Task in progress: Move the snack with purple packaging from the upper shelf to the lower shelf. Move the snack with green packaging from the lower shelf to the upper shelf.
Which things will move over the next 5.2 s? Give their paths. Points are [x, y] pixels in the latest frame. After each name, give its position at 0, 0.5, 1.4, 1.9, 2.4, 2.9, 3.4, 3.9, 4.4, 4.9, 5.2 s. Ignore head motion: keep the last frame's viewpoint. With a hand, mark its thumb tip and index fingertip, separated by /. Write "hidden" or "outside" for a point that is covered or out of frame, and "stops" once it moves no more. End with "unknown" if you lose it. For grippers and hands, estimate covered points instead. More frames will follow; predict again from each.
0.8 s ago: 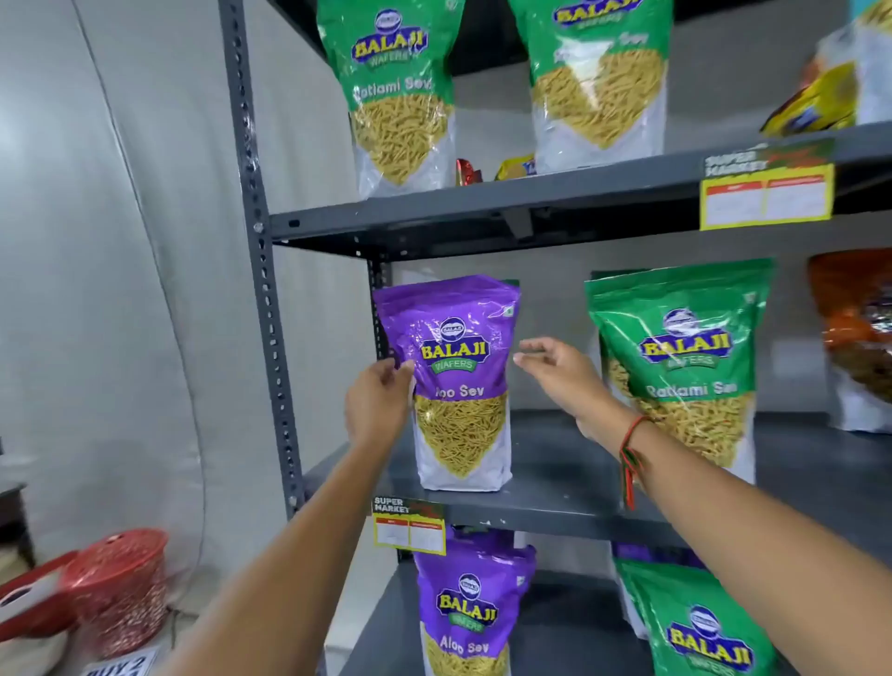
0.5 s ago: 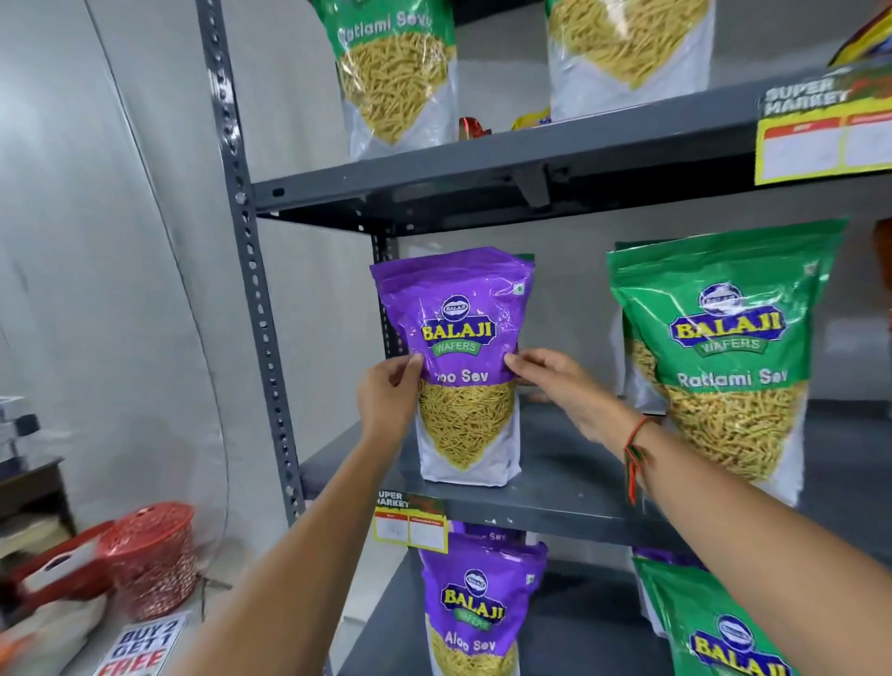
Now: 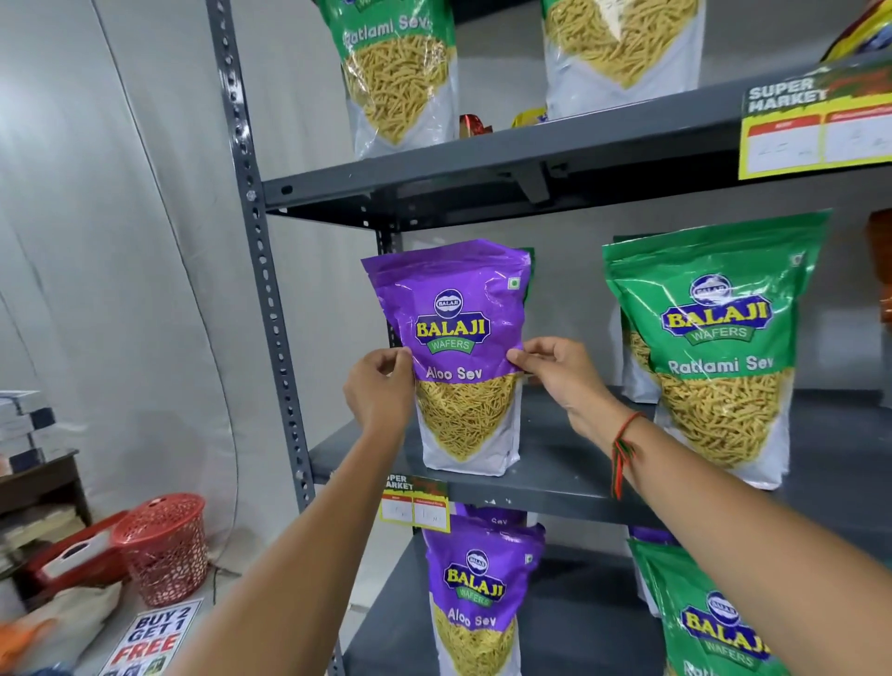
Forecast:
purple Aloo Sev packet: [459, 360] [498, 440] [585, 639] [585, 643] [580, 624] stops
green Ratlami Sev packet: [718, 627] [718, 627] [718, 627] [718, 627] [718, 627] [725, 654] outside [744, 658] [508, 357] [487, 361] [485, 361]
left hand: [402, 347]/[410, 357] [420, 429]/[432, 433] [529, 627]/[535, 637] [541, 639]/[531, 635] outside [674, 659]/[669, 660] outside [647, 649]/[662, 665] [443, 364]/[452, 382] [431, 363]/[436, 368] [455, 391]/[424, 374]
right hand: [507, 355]/[510, 358] [574, 432]/[580, 435] [633, 637]/[634, 640] [658, 657]/[659, 643] outside outside outside outside [580, 370]/[577, 369] [541, 370]/[539, 370] [535, 394]/[552, 373]

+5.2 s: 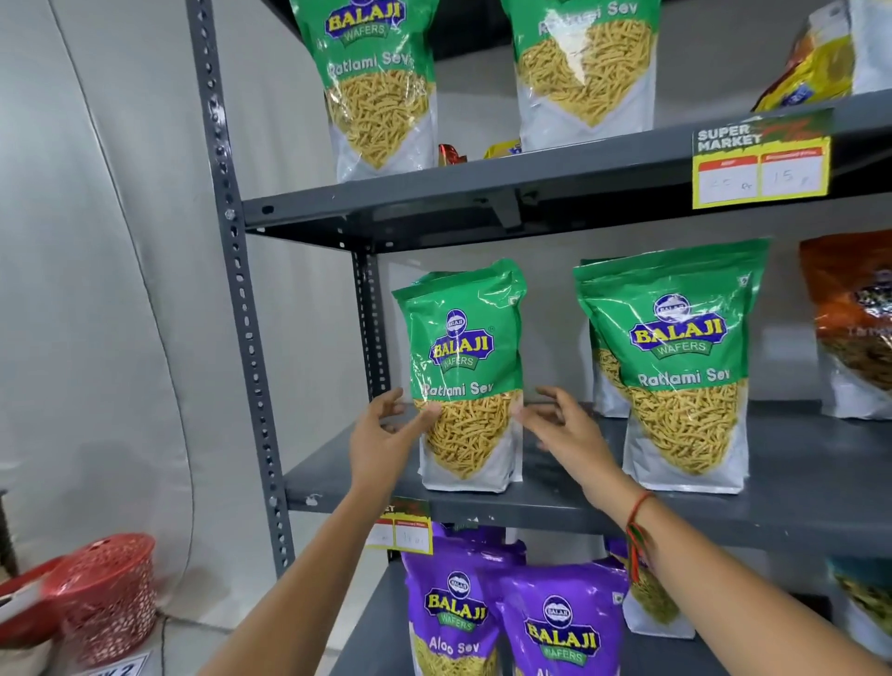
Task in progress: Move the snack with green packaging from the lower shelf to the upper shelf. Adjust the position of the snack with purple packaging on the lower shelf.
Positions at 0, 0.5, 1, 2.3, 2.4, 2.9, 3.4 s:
purple Aloo Sev packet: [564, 634] [564, 634] [564, 634] [558, 656] [554, 655] [612, 662] [694, 672]
green Ratlami Sev packet: [466, 378] [455, 375] [435, 372] [428, 384] stops
left hand: [438, 407]/[404, 392] [465, 473]/[426, 432] [436, 463]/[404, 428] outside outside outside outside
right hand: [516, 408]/[530, 389] [487, 472]/[496, 429] [458, 461]/[471, 419] outside outside outside outside

